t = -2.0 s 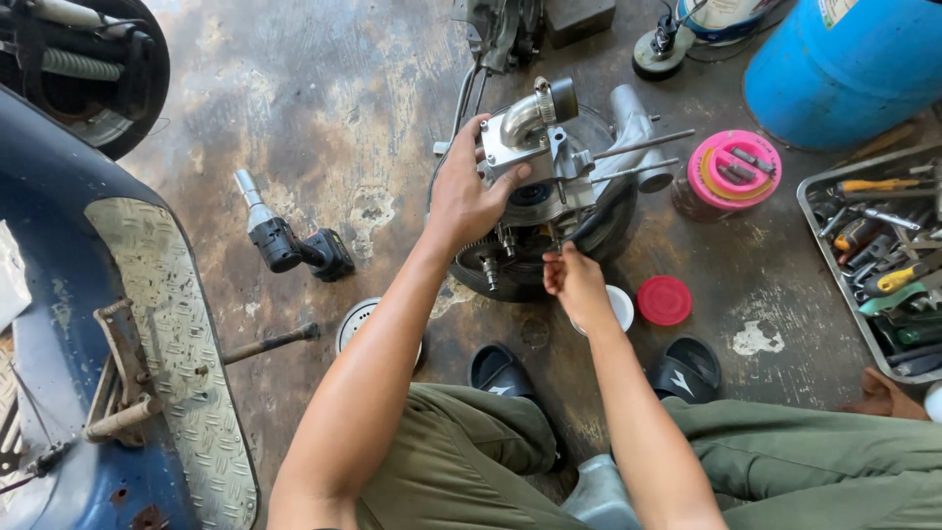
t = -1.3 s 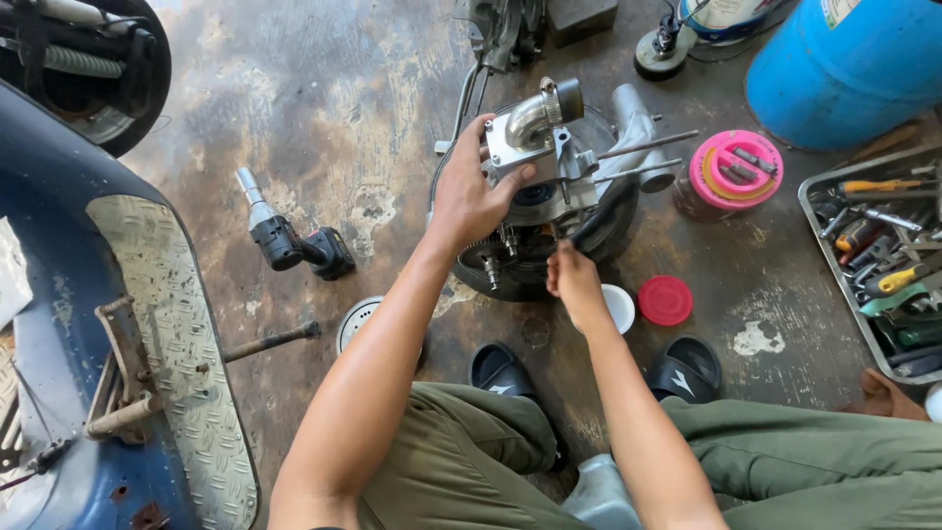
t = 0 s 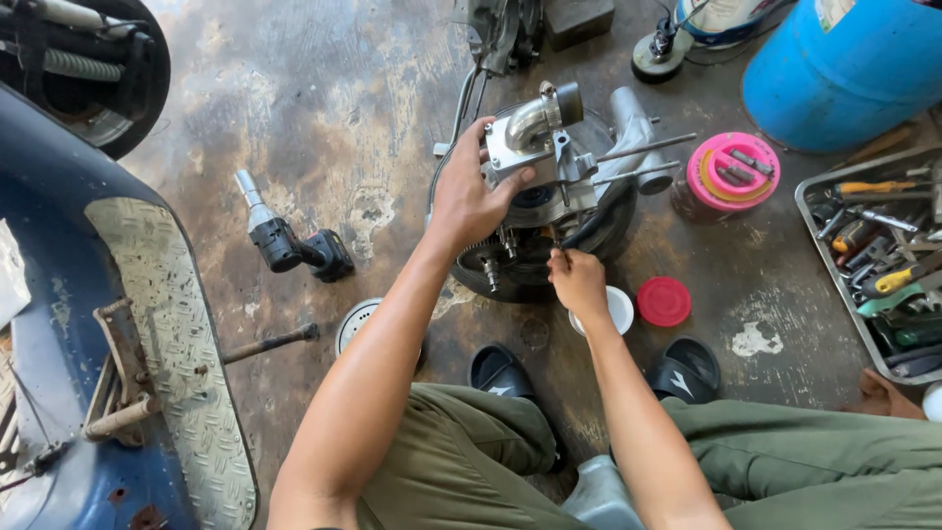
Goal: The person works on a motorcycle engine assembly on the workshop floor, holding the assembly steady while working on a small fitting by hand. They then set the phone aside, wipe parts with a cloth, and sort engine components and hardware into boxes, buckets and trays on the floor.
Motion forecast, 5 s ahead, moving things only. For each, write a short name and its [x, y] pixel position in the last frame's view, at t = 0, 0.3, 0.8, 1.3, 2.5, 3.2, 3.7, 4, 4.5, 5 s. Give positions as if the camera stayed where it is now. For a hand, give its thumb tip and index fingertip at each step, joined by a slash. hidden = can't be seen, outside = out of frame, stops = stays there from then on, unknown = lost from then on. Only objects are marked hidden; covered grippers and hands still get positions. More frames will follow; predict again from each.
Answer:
small metal nut: hidden hidden hidden hidden hidden [557, 250] [553, 250] [569, 263] [592, 285] hidden
left hand: [535, 171]/[490, 118] [534, 168]/[490, 116] [536, 172]/[489, 117] [537, 171]/[491, 117] [536, 170]/[489, 116] [535, 169]/[490, 116] [534, 168]/[489, 114] [527, 163]/[481, 111] [511, 154]/[468, 105] [507, 142]/[453, 96]
right hand: [551, 254]/[548, 269] [573, 244]/[542, 256] [556, 248]/[565, 265] [552, 252]/[563, 268] [552, 253]/[553, 264] [556, 253]/[559, 257] [554, 246]/[563, 251] [569, 269]/[579, 264] [595, 292]/[594, 287] [593, 300]/[595, 296]

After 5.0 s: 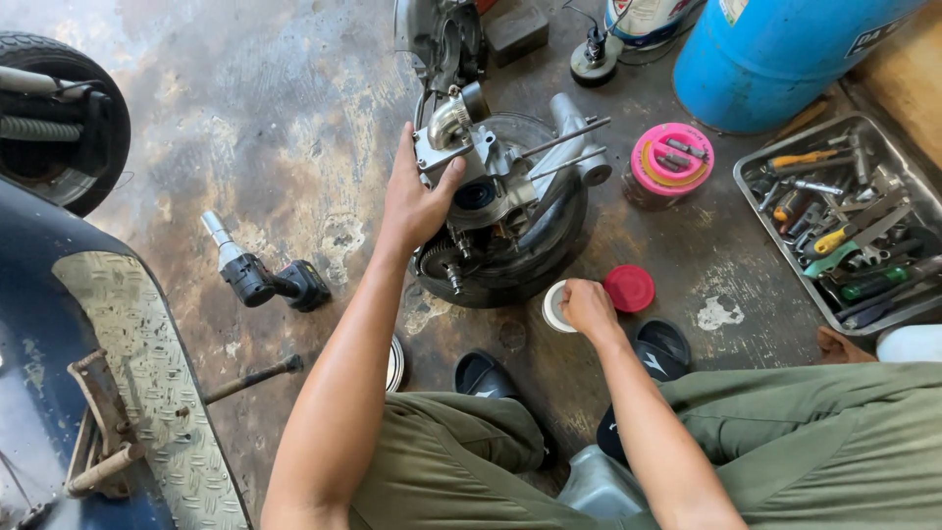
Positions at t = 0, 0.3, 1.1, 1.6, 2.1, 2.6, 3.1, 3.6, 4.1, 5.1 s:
left hand: [458, 160]/[405, 124] [461, 157]/[403, 121] [470, 155]/[412, 119] [473, 157]/[425, 127] [466, 150]/[424, 125] [451, 143]/[411, 122] [423, 12]/[412, 14] outside/[551, 0] outside outside
right hand: [564, 305]/[566, 302] [565, 305]/[565, 299] [557, 281]/[560, 280] [569, 256]/[571, 256] [600, 210]/[595, 213] [597, 190]/[592, 198] [661, 78]/[645, 94] [650, 29]/[679, 29] outside outside

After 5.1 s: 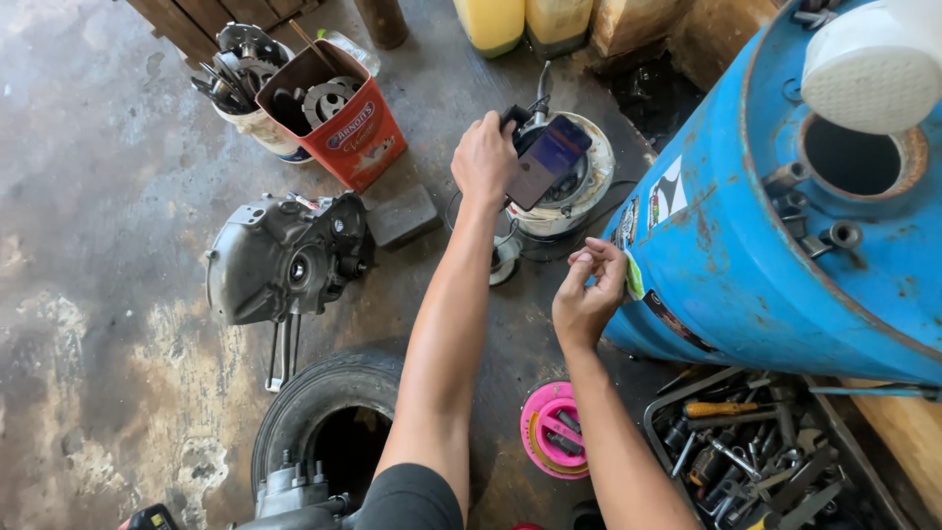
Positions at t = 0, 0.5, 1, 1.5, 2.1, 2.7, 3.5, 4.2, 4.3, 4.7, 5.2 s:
smartphone in black mount: [546, 162] [444, 133] [417, 186] [418, 225] [387, 209] [390, 219] [373, 203] [345, 67] stops
left hand: [513, 125]/[500, 137] [383, 122]/[384, 133] [364, 185]/[365, 201] [379, 232]/[377, 244] [348, 235]/[344, 241] [372, 238]/[352, 243] [397, 198]/[377, 197] unknown
right hand: [586, 256]/[588, 242] [577, 256]/[579, 241] [563, 194]/[580, 207] [558, 201]/[573, 209] [552, 239]/[556, 246] [554, 231]/[558, 237] [550, 209]/[576, 216] unknown

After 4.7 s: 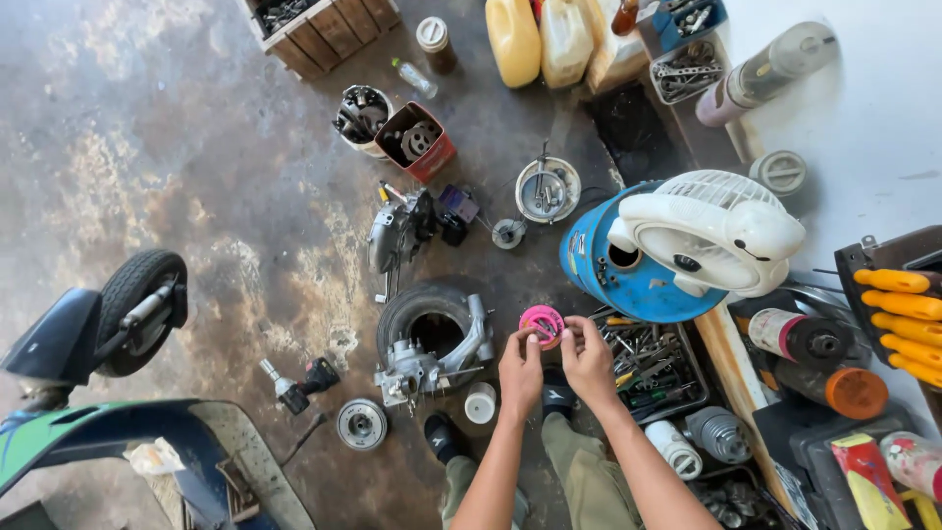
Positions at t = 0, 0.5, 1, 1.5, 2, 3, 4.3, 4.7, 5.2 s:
tall white plastic jar: [668, 443] [668, 443] [668, 443] [668, 443] [668, 443] [668, 443] [616, 442] [614, 440] [602, 453]
white screw lid with handle bar: [684, 462] [684, 462] [684, 462] [684, 462] [684, 462] [684, 462] [629, 460] [618, 451] [603, 470]
left hand: [533, 340]/[536, 330] [528, 361]/[531, 352] [495, 380]/[498, 370] [431, 415]/[436, 404] [345, 472]/[351, 459] [360, 477]/[347, 452] [582, 453]/[602, 435] [602, 454]/[622, 427] [592, 467]/[614, 441]
right hand: [565, 334]/[565, 323] [561, 348]/[560, 339] [528, 361]/[527, 353] [467, 387]/[464, 380] [350, 441]/[347, 436] [448, 512]/[453, 498] [616, 452]/[648, 453] [604, 441]/[632, 446] [598, 477]/[609, 451]

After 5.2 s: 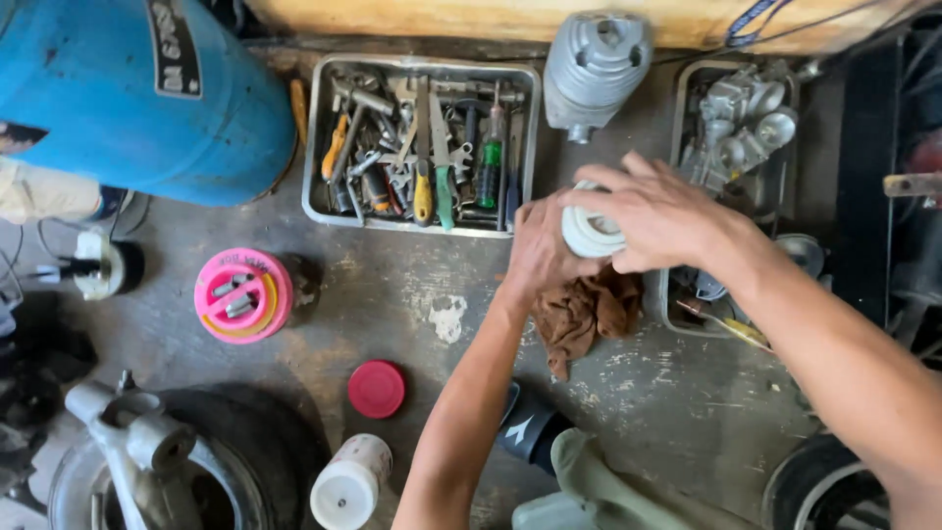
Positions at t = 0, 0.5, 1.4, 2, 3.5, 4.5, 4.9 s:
tall white plastic jar: [586, 224] [600, 248] [590, 242] [578, 236] [610, 245] [611, 236] [611, 227]
white screw lid with handle bar: [595, 224] [648, 184] [599, 189] [634, 181] [634, 181] [634, 181] [613, 177]
left hand: [613, 263]/[577, 189] [610, 287]/[594, 217] [606, 283]/[578, 213] [600, 271]/[568, 209] [621, 280]/[603, 208] [623, 277]/[602, 206] [628, 269]/[596, 196]
right hand: [623, 253]/[575, 200] [673, 238]/[622, 149] [603, 215]/[590, 169] [580, 267]/[576, 258] [649, 252]/[639, 243] [645, 261]/[629, 254] [617, 204]/[604, 165]

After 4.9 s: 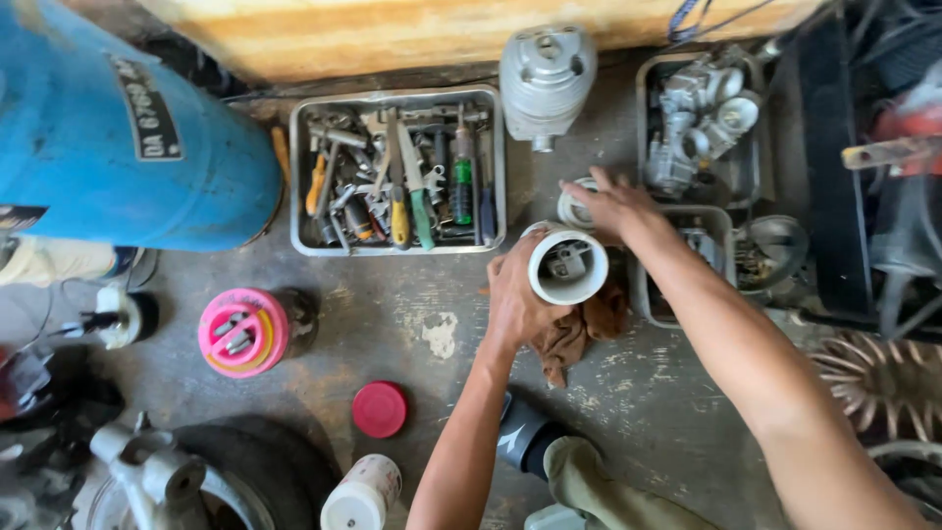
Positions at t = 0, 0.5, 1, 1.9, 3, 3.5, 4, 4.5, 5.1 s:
tall white plastic jar: [565, 262] [557, 285] [550, 309] [557, 310] [511, 319] [506, 326] outside stops
white screw lid with handle bar: [580, 202] [595, 182] [557, 247] [564, 250] [543, 274] [533, 285] [149, 182] stops
left hand: [585, 302]/[546, 234] [587, 279]/[533, 221] [588, 263]/[531, 208] [588, 268]/[538, 211] [573, 270]/[534, 224] [570, 269]/[533, 220] [428, 310]/[420, 288] [216, 458]/[254, 428] unknown
right hand: [588, 227]/[572, 189] [612, 223]/[574, 146] [584, 273]/[533, 212] [541, 252]/[568, 196] [563, 278]/[556, 200] [551, 264]/[567, 195] [387, 331]/[369, 281] [13, 489]/[40, 420] unknown

